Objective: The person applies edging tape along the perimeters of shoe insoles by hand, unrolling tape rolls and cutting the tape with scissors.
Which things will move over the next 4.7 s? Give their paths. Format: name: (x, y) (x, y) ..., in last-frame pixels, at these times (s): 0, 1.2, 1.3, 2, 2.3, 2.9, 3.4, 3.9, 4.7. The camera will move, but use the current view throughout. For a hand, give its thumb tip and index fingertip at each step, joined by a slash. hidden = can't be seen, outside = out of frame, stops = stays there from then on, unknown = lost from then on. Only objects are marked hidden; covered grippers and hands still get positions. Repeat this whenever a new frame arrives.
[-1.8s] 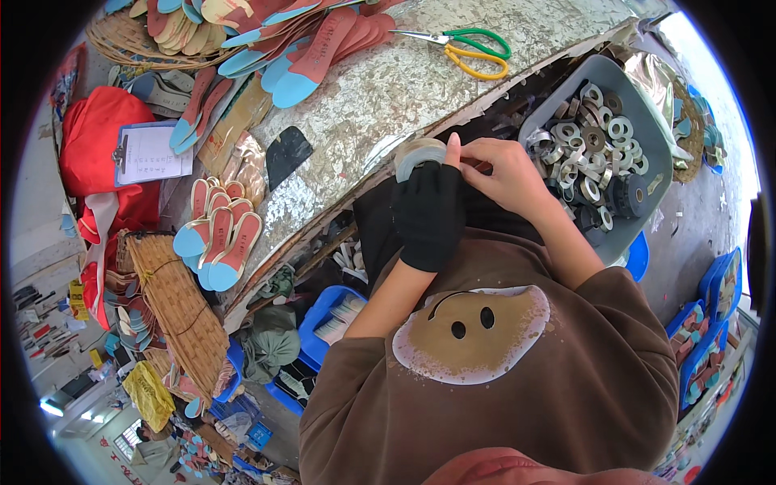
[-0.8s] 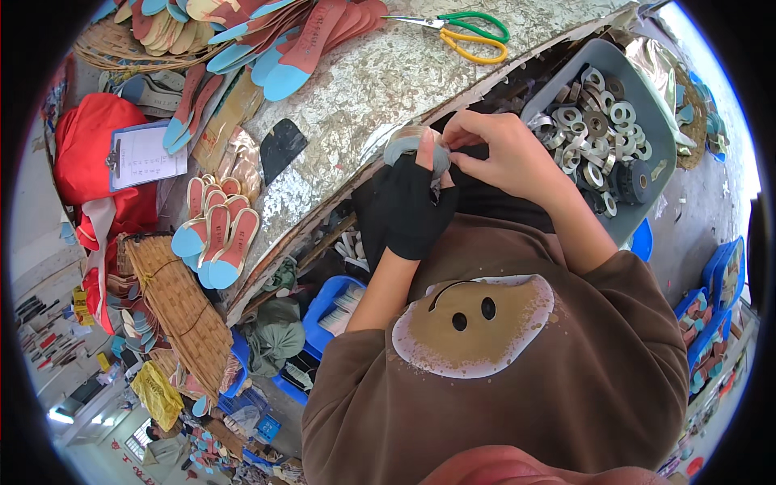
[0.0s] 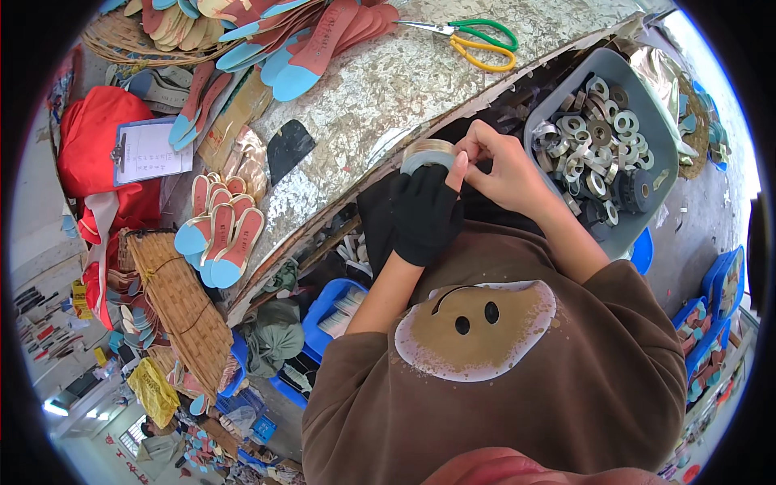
roll of gold edging tape: (429, 159) (421, 171) (420, 171) (430, 182) (434, 189) (438, 178) (438, 182) (332, 194) (285, 146)
left hand: (454, 190)/(460, 152) (447, 194)/(426, 142) (449, 192)/(427, 140) (453, 198)/(441, 161) (453, 204)/(438, 166) (436, 191)/(399, 156) (429, 192)/(402, 158) (304, 189)/(319, 174) (295, 168)/(290, 147)
right hand: (466, 166)/(477, 157) (455, 181)/(455, 161) (456, 181)/(455, 162) (463, 184)/(463, 162) (467, 189)/(466, 164) (466, 162)/(463, 158) (468, 165)/(467, 161) (513, 156)/(507, 150) (484, 116)/(480, 100)

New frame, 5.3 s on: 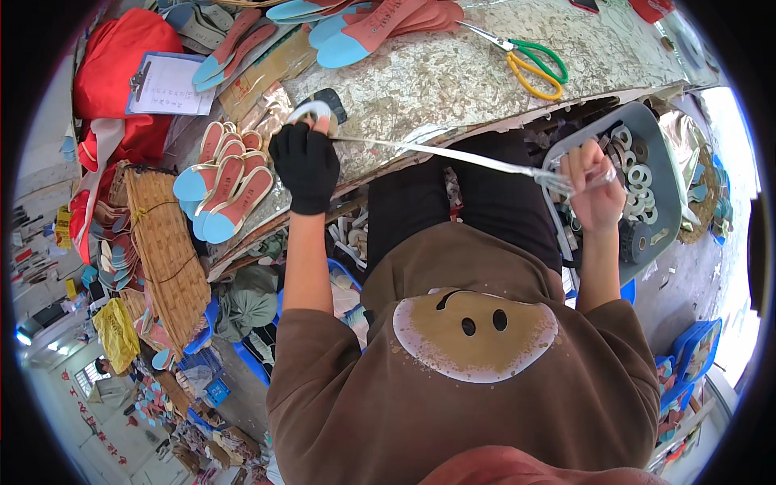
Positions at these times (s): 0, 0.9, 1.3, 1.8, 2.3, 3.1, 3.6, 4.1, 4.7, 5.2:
strip of clear film: hidden (480, 241) (426, 218) (449, 155) (565, 131) hidden hidden hidden hidden hidden
small used-up tape roll: hidden hidden hidden hidden hidden (673, 46) (673, 46) (673, 44) (690, 70) (578, 155)
left hand: (324, 139)/(326, 118) (441, 233)/(430, 219) (369, 227)/(361, 222) (258, 231)/(262, 232) (217, 254)/(226, 248) (215, 228)/(228, 218) (236, 233)/(220, 230) (228, 227)/(221, 223) (215, 234)/(223, 221) (214, 215)/(231, 211)
right hand: (605, 160)/(586, 165) (463, 231)/(463, 221) (435, 222)/(430, 217) (482, 158)/(480, 153) (577, 151)/(578, 150) (622, 151)/(622, 143) (651, 48)/(655, 44) (664, 45)/(672, 34) (684, 76)/(688, 76) (540, 167)/(557, 146)

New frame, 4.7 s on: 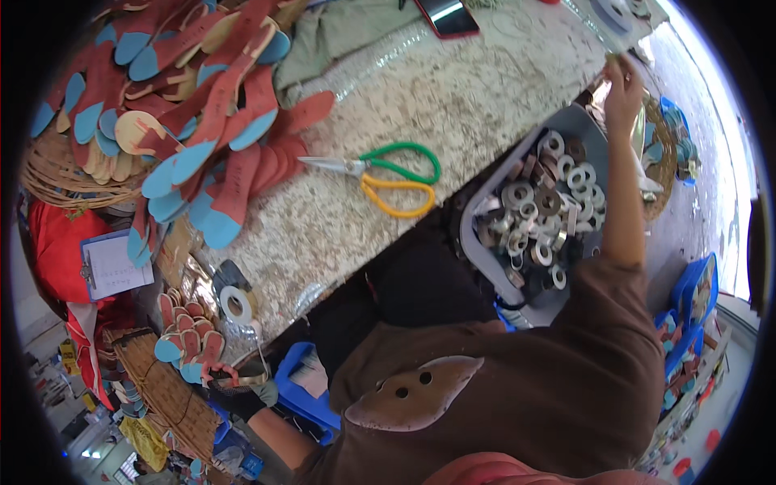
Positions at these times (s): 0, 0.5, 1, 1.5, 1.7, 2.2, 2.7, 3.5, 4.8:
roll of gold edging tape: (235, 304) (235, 304) (234, 312) (243, 324) (343, 387) (537, 241) (593, 23) (584, 35) (584, 35)
green and yellow scissors: (381, 175) (381, 175) (381, 175) (381, 175) (381, 175) (381, 175) (381, 175) (381, 175) (387, 147)
small used-up tape roll: (615, 62) (480, 237) hidden hidden hidden hidden hidden hidden hidden
left hand: (200, 374)/(202, 361) (194, 364)/(205, 359) (230, 396)/(240, 386) (239, 389)/(242, 367) (233, 374)/(232, 362) (220, 357)/(221, 343) (486, 225)/(477, 223) (286, 373)/(280, 375) (310, 348)/(316, 344)
right hand: (608, 67)/(612, 61) (454, 241)/(467, 214) (237, 304)/(223, 304) (268, 315)/(246, 305) (353, 372)/(334, 347) (536, 228)/(522, 217) (591, 27)/(581, 9) (534, 286)/(537, 260) (406, 160)/(393, 128)

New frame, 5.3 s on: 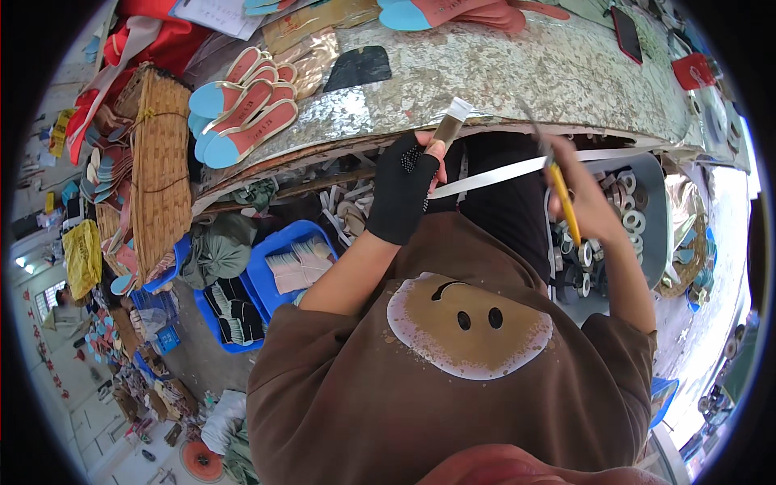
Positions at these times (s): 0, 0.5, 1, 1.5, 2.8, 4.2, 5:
green and yellow scissors: (554, 173) (509, 205) (522, 211) (573, 72) stops
red insole with blue toe: hidden hidden hidden hidden hidden (445, 1) (420, 91)
left hand: (441, 145)/(447, 153) (463, 157)/(456, 159) (462, 172)/(455, 171) (414, 208)/(409, 195) outside (467, 19)/outside (402, 70)/(399, 51)
right hand: (542, 196)/(543, 137) (501, 234)/(494, 183) (512, 237)/(515, 195) (566, 95)/(567, 70) (533, 96)/(538, 81) (554, 183)/(546, 189) (508, 170)/(506, 176)

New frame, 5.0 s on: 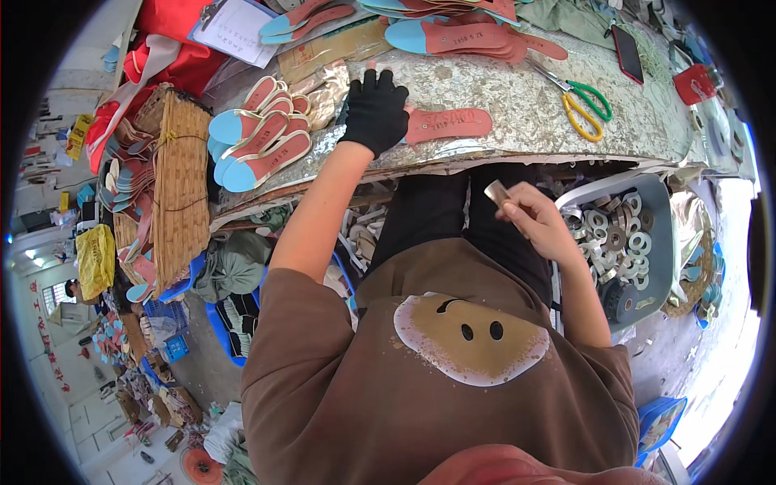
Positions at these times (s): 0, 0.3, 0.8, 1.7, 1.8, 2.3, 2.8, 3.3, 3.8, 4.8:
red insole with blue toe: (427, 124) (435, 122) (449, 123) (451, 127) (450, 123) (463, 124) (473, 134) (455, 135) (393, 220) (407, 210)
left hand: (409, 103)/(406, 85) (424, 116)/(425, 108) (425, 113)/(424, 85) (434, 107)/(432, 102) (443, 112)/(447, 107) (455, 116)/(462, 114) (461, 128)/(467, 124) (498, 153)/(480, 141) (413, 228)/(400, 215) (400, 170)/(406, 175)
right hand: (509, 201)/(506, 207) (472, 157)/(469, 153) (446, 103)/(439, 94) (460, 114)/(466, 112) (458, 109)/(472, 110) (482, 120)/(487, 117) (510, 133)/(505, 126) (508, 147)/(519, 135) (508, 199)/(509, 184) (437, 213)/(453, 210)

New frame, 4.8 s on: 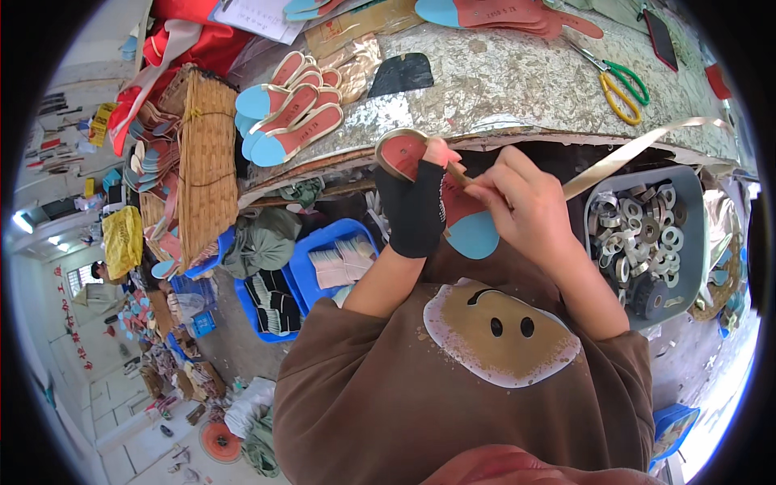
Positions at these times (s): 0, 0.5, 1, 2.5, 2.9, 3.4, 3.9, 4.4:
green and yellow scissors: (615, 81) (615, 81) (615, 81) (610, 72) (571, 172) (455, 228) (466, 225) (599, 97)
red insole with blue toe: (441, 187) (454, 181) (441, 172) (346, 164) (367, 154) (368, 200) (440, 243) (392, 179)
left hand: (434, 144)/(441, 151) (490, 174)/(486, 160) (475, 159)/(473, 157) (346, 146)/(370, 158) (367, 152)/(370, 142) (391, 171)/(383, 162) (438, 208)/(438, 194) (387, 158)/(391, 153)
right hand: (473, 192)/(490, 189) (513, 169)/(517, 170) (500, 172)/(504, 170) (623, 92)/(623, 71) (555, 177)/(561, 123) (442, 250)/(451, 207) (451, 247)/(461, 205) (600, 107)/(597, 81)

